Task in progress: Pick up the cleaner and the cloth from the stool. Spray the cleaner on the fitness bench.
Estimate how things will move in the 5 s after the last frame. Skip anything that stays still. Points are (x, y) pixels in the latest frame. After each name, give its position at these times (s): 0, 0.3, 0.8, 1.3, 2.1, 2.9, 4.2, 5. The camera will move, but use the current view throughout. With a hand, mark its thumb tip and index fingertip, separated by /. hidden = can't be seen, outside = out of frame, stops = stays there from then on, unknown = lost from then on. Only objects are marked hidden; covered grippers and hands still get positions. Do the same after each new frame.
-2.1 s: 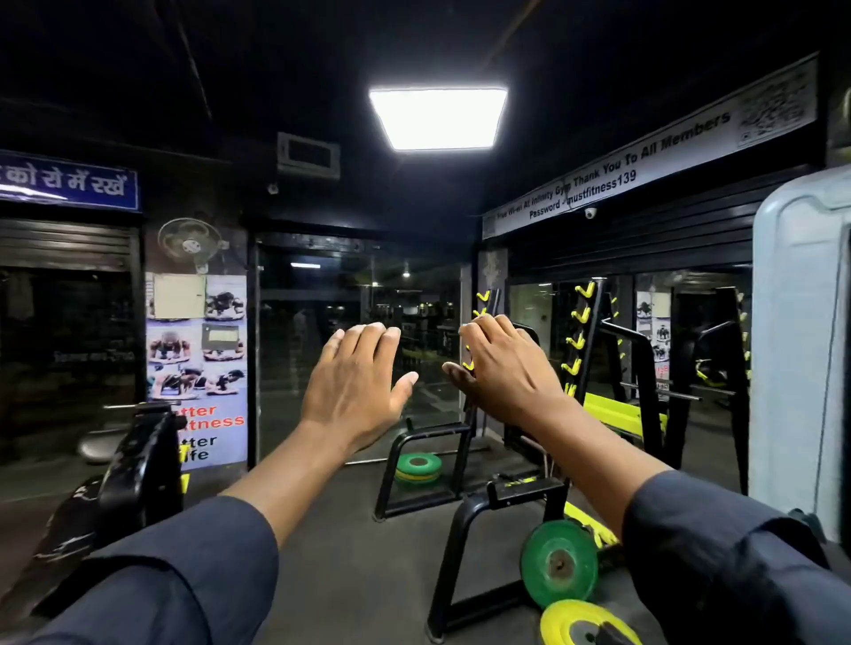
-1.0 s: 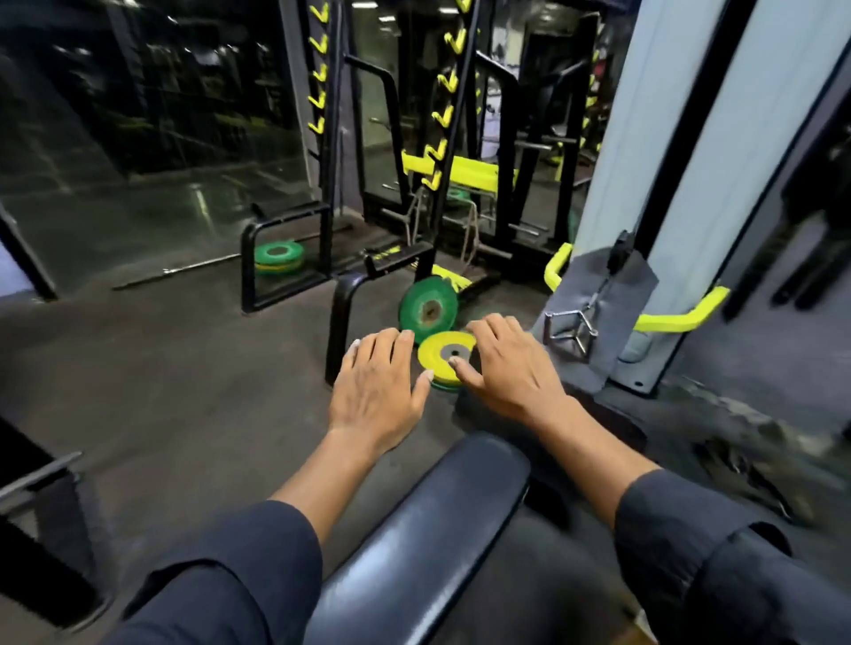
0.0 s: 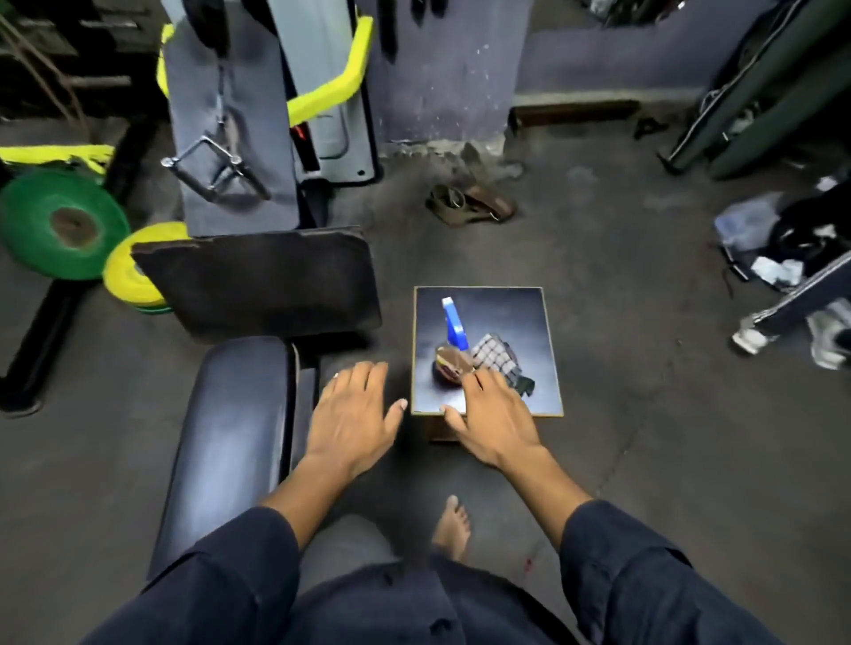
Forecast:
clear spray bottle with blue trigger head: (453, 346) (453, 346) (455, 354) (450, 350) (223, 564) outside (219, 440) (256, 470)
checkered cloth: (499, 359) (499, 359) (486, 347) (487, 353) (277, 471) (163, 607) (147, 587) (147, 587)
left hand: (403, 399)/(381, 365) (445, 379)/(427, 351) (461, 367)/(447, 328) (454, 342)/(451, 344) (247, 544)/(223, 549) outside (209, 486)/(179, 489) (223, 505)/(166, 530)
right hand: (446, 406)/(464, 382) (468, 393)/(485, 382) (491, 368)/(494, 357) (498, 368)/(492, 356) (298, 475)/(290, 464) (181, 606)/(172, 605) (193, 444)/(198, 442) (247, 477)/(247, 469)

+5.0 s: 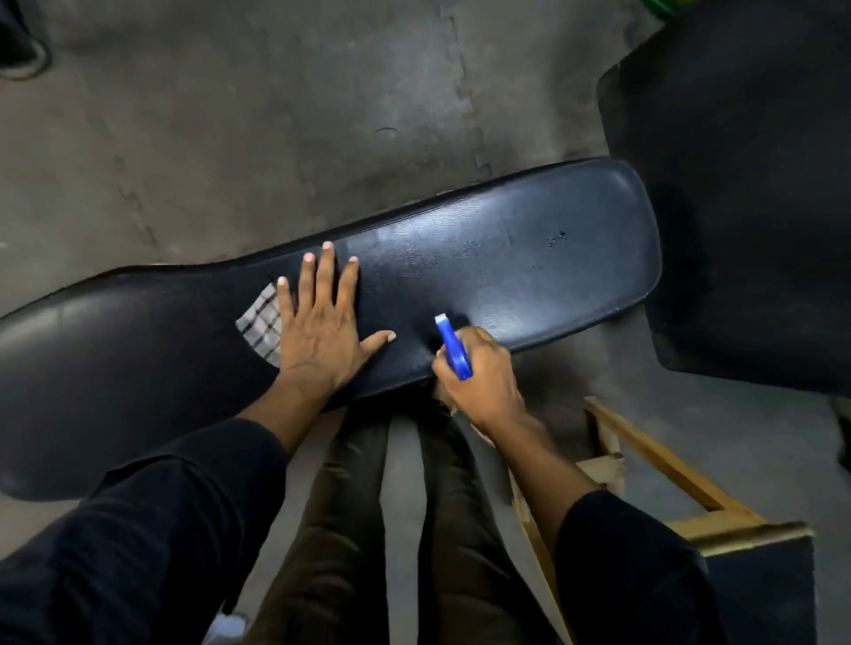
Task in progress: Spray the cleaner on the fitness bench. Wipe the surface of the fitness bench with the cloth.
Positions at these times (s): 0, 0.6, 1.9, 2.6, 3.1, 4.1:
clear spray bottle with blue trigger head: (455, 372) (394, 390) (325, 313) (258, 299) (246, 305) (156, 327)
checkered cloth: (266, 326) (256, 342) (171, 395) (173, 412) (219, 419) (511, 272)
left hand: (395, 330)/(345, 257) (318, 362)/(266, 302) (233, 380)/(193, 365) (223, 379)/(209, 356) (248, 376)/(235, 362) (470, 269)/(482, 234)
right hand: (441, 356)/(454, 362) (337, 396)/(349, 392) (104, 309)/(130, 326) (41, 379)/(62, 308) (153, 375)/(138, 313) (532, 285)/(557, 256)

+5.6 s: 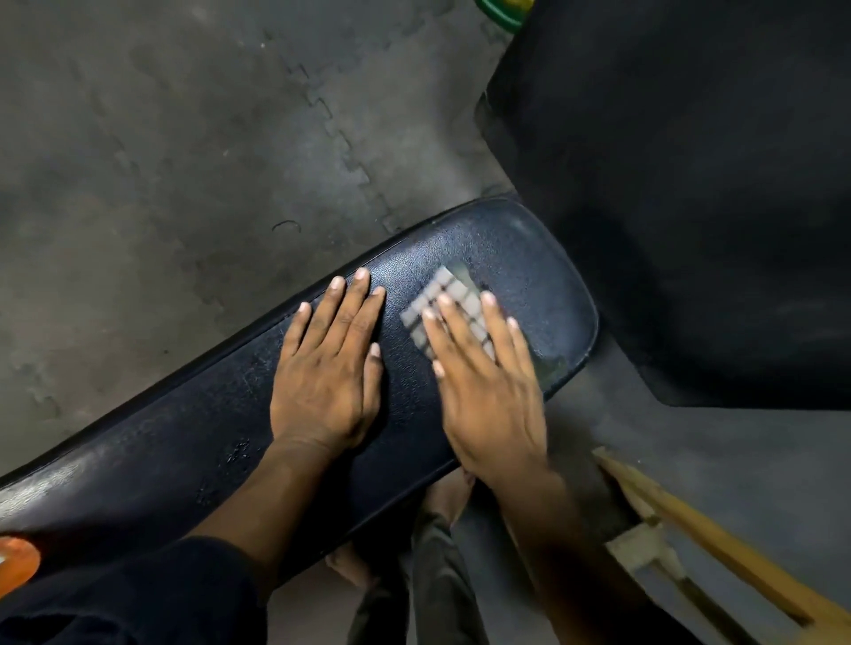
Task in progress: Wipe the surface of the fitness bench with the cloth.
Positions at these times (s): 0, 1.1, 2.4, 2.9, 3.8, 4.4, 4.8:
checkered cloth: (449, 314) (399, 394) (341, 389) (289, 420) (179, 450) (120, 540) (153, 512)
left hand: (368, 344)/(369, 282) (295, 452)/(278, 391) (195, 541)/(159, 487) (196, 535)/(154, 483) (166, 583)/(110, 544) outside outside
right hand: (446, 363)/(439, 309) (407, 449)/(378, 403) (355, 450)/(318, 396) (304, 476)/(266, 434) (199, 504)/(152, 463) (135, 599)/(90, 554) (164, 570)/(127, 521)

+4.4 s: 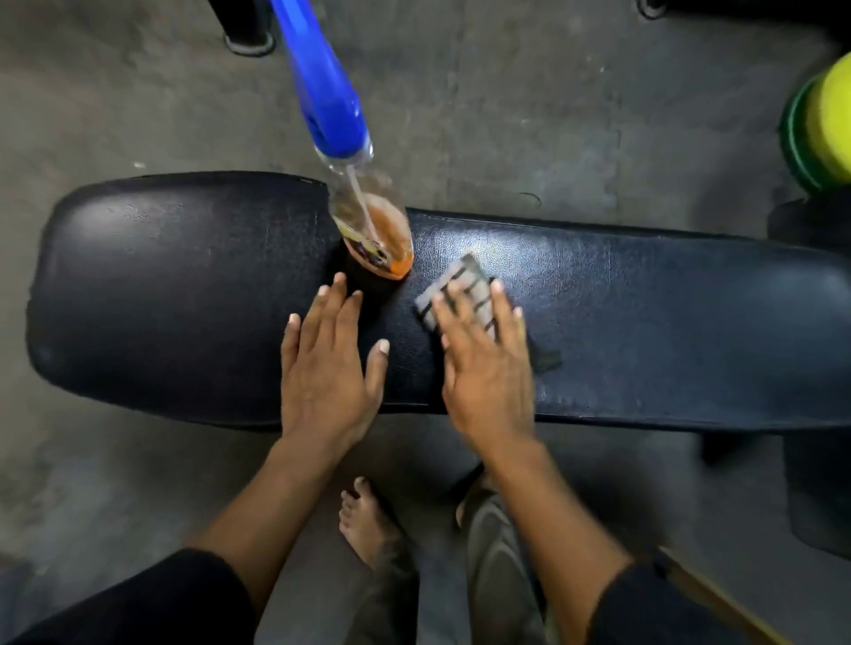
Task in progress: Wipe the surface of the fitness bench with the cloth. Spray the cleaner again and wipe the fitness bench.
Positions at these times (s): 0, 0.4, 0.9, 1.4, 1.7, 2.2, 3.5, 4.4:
clear spray bottle with blue trigger head: (354, 180) (354, 180) (354, 180) (354, 180) (354, 180) (354, 180) (246, 459) (153, 447)
checkered cloth: (460, 299) (502, 296) (489, 298) (496, 297) (475, 239) (480, 253) (401, 298) (401, 298)
left hand: (377, 339)/(347, 291) (386, 348)/(347, 294) (387, 352)/(348, 295) (388, 354)/(351, 296) (388, 354)/(352, 296) (319, 362)/(315, 302) (216, 334)/(204, 279) (109, 329)/(74, 269)
right hand: (454, 345)/(447, 292) (484, 340)/(486, 289) (476, 346)/(476, 290) (493, 347)/(486, 290) (469, 284)/(465, 227) (460, 302)/(463, 252) (200, 395)/(260, 413) (74, 414)/(138, 422)

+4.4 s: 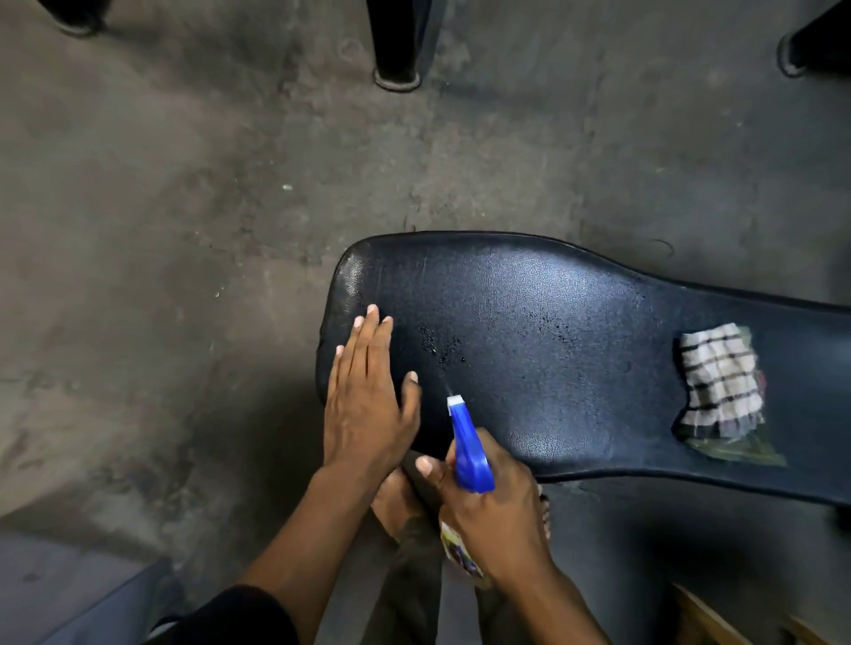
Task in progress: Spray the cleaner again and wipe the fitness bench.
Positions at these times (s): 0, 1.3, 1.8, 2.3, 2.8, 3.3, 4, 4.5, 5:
clear spray bottle with blue trigger head: (467, 495) (732, 448) (801, 426) outside outside stops
checkered cloth: (723, 391) (723, 391) (760, 394) (768, 412) (776, 410) (599, 309) (614, 402) (571, 412) (482, 394)
left hand: (406, 374)/(381, 317) (659, 376)/(645, 315) (755, 389)/(745, 334) (760, 378)/(759, 354) (744, 384)/(765, 367) (521, 345)/(507, 295) (492, 346)/(498, 296) (490, 345)/(495, 295) (426, 314)/(432, 266)
right hand: (422, 462)/(459, 470) (835, 392)/(850, 391) unknown

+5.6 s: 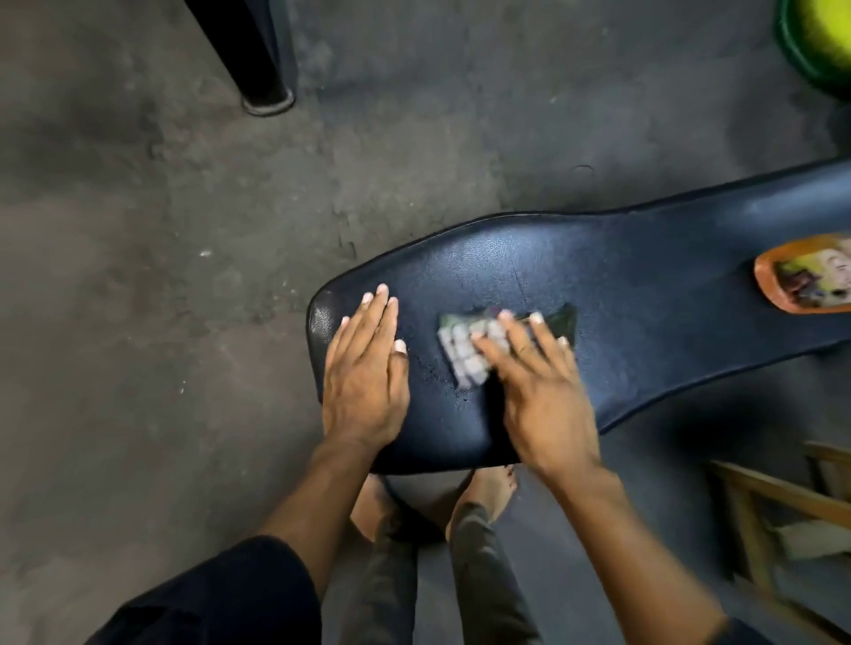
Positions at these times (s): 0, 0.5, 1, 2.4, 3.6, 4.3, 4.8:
checkered cloth: (492, 346) (499, 356) (504, 408) (345, 306) (467, 329) (422, 381) (465, 370)
left hand: (392, 340)/(385, 295) (393, 357)/(378, 304) (391, 362)/(378, 305) (393, 404)/(359, 350) (356, 355)/(343, 307) (363, 365)/(344, 312) (373, 402)/(337, 351)
right hand: (516, 383)/(483, 331) (531, 404)/(496, 342) (527, 468)/(492, 400) (370, 339)/(335, 300) (485, 384)/(459, 326) (397, 415)/(404, 380) (449, 401)/(449, 367)

